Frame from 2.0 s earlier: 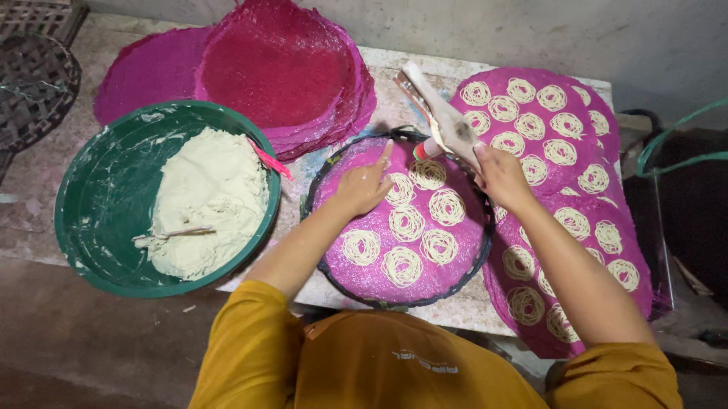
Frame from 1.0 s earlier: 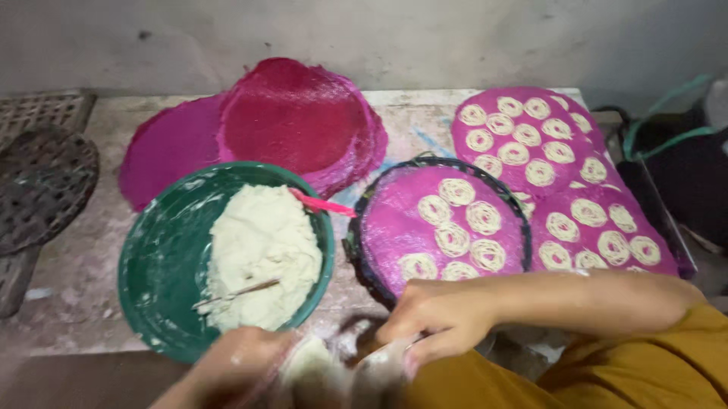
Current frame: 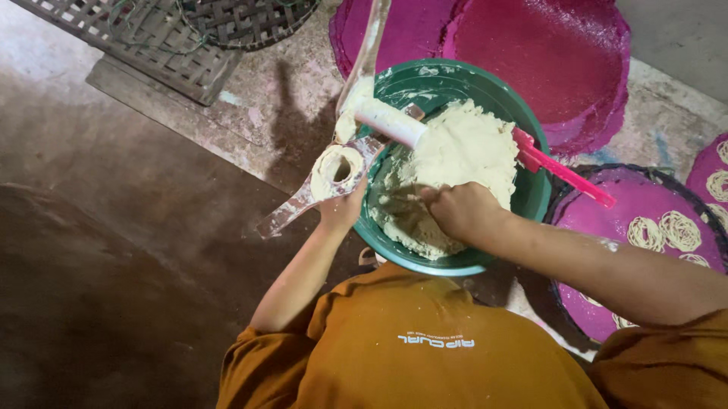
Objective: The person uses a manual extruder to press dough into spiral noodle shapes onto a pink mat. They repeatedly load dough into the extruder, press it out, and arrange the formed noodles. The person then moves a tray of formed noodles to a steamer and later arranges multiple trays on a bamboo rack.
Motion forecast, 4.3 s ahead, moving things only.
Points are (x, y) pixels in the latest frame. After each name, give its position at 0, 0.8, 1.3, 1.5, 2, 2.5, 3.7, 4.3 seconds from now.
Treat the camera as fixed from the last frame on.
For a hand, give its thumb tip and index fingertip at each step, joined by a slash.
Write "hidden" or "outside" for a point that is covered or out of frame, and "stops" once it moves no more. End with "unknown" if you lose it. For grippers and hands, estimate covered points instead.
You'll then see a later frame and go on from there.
wooden dough extruder: (347, 153) (413, 172) (420, 190) (401, 169) (414, 173) (399, 164) (370, 105) (393, 120)
flat bamboo dough stick: (412, 195) (489, 225) (444, 215) (473, 202) (464, 202) (451, 177) (408, 148) (438, 142)
left hand: (365, 175)/(357, 159) (414, 200)/(409, 146) (414, 205)/(427, 185) (404, 184)/(414, 164) (414, 186)/(418, 151) (396, 171)/(395, 138) (387, 128)/(343, 84) (378, 123)/(354, 75)
right hand: (441, 207)/(435, 195) (532, 238)/(510, 238) (486, 239)/(472, 218) (557, 228)/(531, 209) (540, 228)/(509, 193) (546, 201)/(536, 187) (439, 182)/(430, 154) (462, 177)/(445, 158)

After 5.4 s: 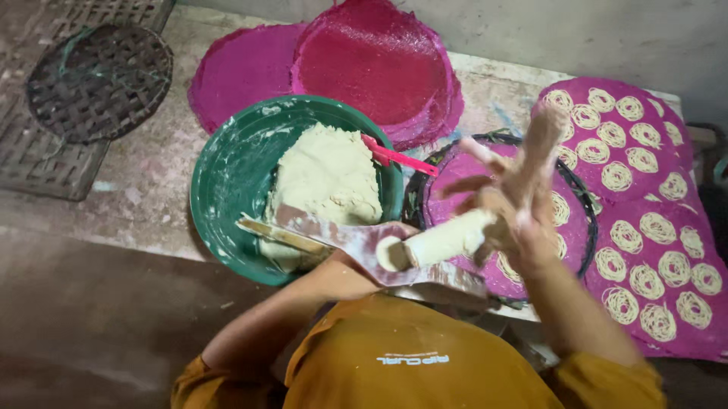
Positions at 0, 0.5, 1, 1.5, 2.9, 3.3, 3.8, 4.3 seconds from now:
wooden dough extruder: (438, 244) (503, 257) (616, 238) (590, 230) (521, 219) (529, 207) (534, 195) (553, 205)
black round tray with pink mat of raw noodles: (503, 218) (503, 218) (488, 218) (500, 222) (507, 221) (507, 221) (507, 221) (496, 225)
left hand: (418, 277)/(418, 248) (500, 294)/(508, 269) (416, 171)/(400, 158) (421, 244)/(408, 214) (458, 154)/(472, 153) (462, 142)/(486, 137) (455, 229)/(460, 200) (408, 224)/(404, 196)
right hand: (513, 216)/(526, 128) (531, 287)/(560, 212) (607, 310)/(584, 260) (616, 296)/(560, 265) (563, 245)/(545, 282) (569, 233)/(546, 264) (575, 220)/(542, 238) (607, 230)/(556, 237)

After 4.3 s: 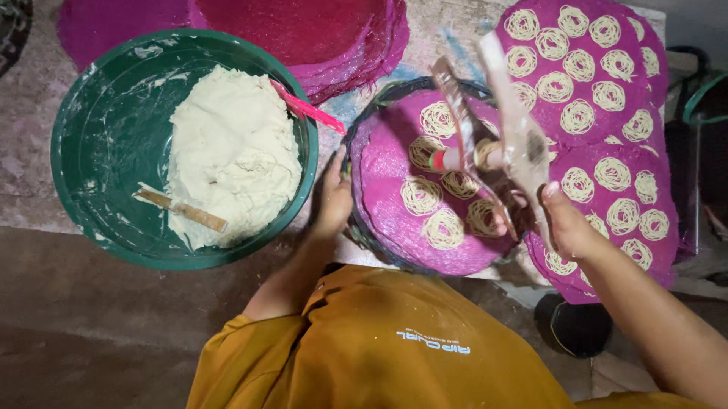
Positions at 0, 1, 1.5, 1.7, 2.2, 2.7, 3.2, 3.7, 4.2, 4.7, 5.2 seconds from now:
wooden dough extruder: (500, 153) (443, 184) (420, 152) (420, 134) (418, 125) (436, 103) (430, 107) (420, 96) (423, 80) (431, 64) (529, 135)
left hand: (349, 178)/(344, 146) (327, 99)/(383, 80) (319, 97)/(341, 105) (312, 77)/(336, 84) (310, 71)/(336, 70) (371, 165)/(374, 141) (327, 32)/(357, 48) (327, 42)/(350, 54) (328, 24)/(354, 35) (371, 81)/(384, 83) (354, 197)/(360, 181)
right hand: (553, 182)/(504, 188) (495, 188)/(469, 212) (460, 164)/(465, 196) (453, 150)/(460, 175) (453, 142)/(459, 163) (470, 127)/(467, 153) (472, 107)/(466, 145) (458, 101)/(459, 119) (459, 90)/(466, 108) (465, 90)/(462, 110) (577, 178)/(527, 173)

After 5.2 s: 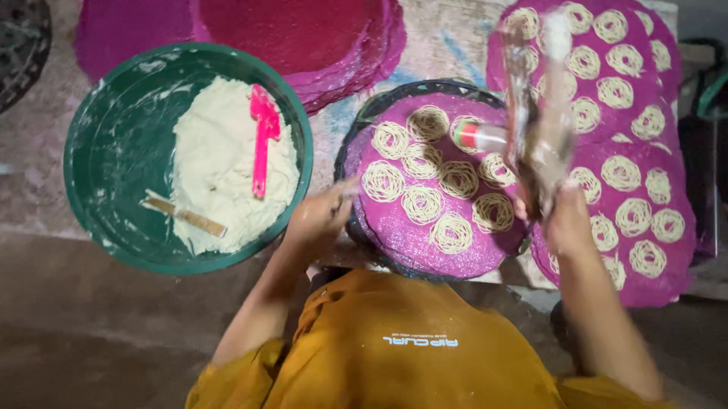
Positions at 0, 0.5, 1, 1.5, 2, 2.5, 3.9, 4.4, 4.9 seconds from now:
wooden dough extruder: (529, 136) (590, 235) (388, 98) (315, 48) (321, 43) stops
left hand: (351, 202)/(357, 186) (344, 124)/(364, 100) (315, 182)/(334, 146) (276, 319)/(262, 287) (347, 342)/(341, 346) (403, 352)/(401, 357) (257, 352)/(274, 347) (468, 272)/(484, 241) (620, 255)/(615, 241)
right hand: (576, 179)/(527, 174) (583, 286)/(557, 252) (413, 153)/(428, 134) (303, 91)/(320, 40) (692, 256)/(704, 246) outside (508, 234)/(505, 227) (449, 268)/(454, 239) outside

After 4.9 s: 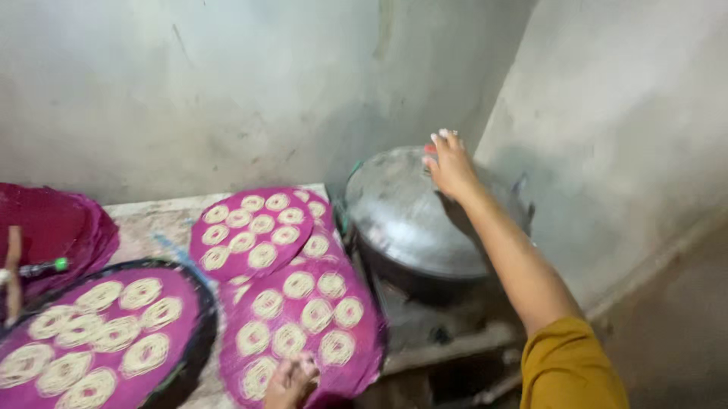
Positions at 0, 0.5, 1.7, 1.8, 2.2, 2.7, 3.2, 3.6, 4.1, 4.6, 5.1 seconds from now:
large metal lid: (432, 210) (445, 198) (546, 224) (541, 217) (535, 221) (539, 230) (556, 217) stops
left hand: (319, 359)/(318, 348) (324, 346)/(339, 341) (335, 352)/(340, 343) (332, 353)/(336, 344) (336, 358)/(338, 347) (348, 348)/(351, 339) (332, 309)/(339, 303) (289, 243)/(294, 247) (277, 244)/(283, 248) (304, 227)/(310, 235) (317, 230)/(322, 231)
right hand: (420, 159)/(430, 133) (416, 130)/(428, 136) (567, 200)/(568, 207) (564, 200)/(567, 207) (555, 208)/(562, 216) (548, 202)/(546, 210) (631, 221)/(624, 213) (595, 265)/(573, 257) (528, 274)/(517, 270) (549, 290)/(542, 283) (529, 304)/(505, 276)

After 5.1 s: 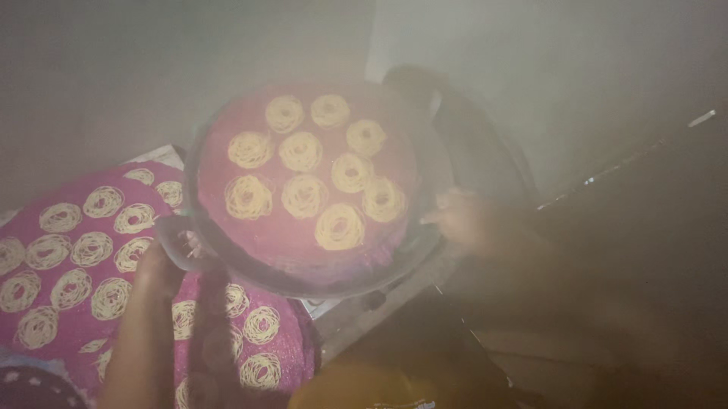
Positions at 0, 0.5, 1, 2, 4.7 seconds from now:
left hand: (173, 225)/(185, 217) (176, 233)/(198, 230) (128, 188)/(162, 176) (91, 218)/(113, 214) unknown
right hand: (450, 248)/(423, 221) (453, 230)/(441, 222) (469, 220)/(469, 207) (443, 238)/(430, 225) unknown

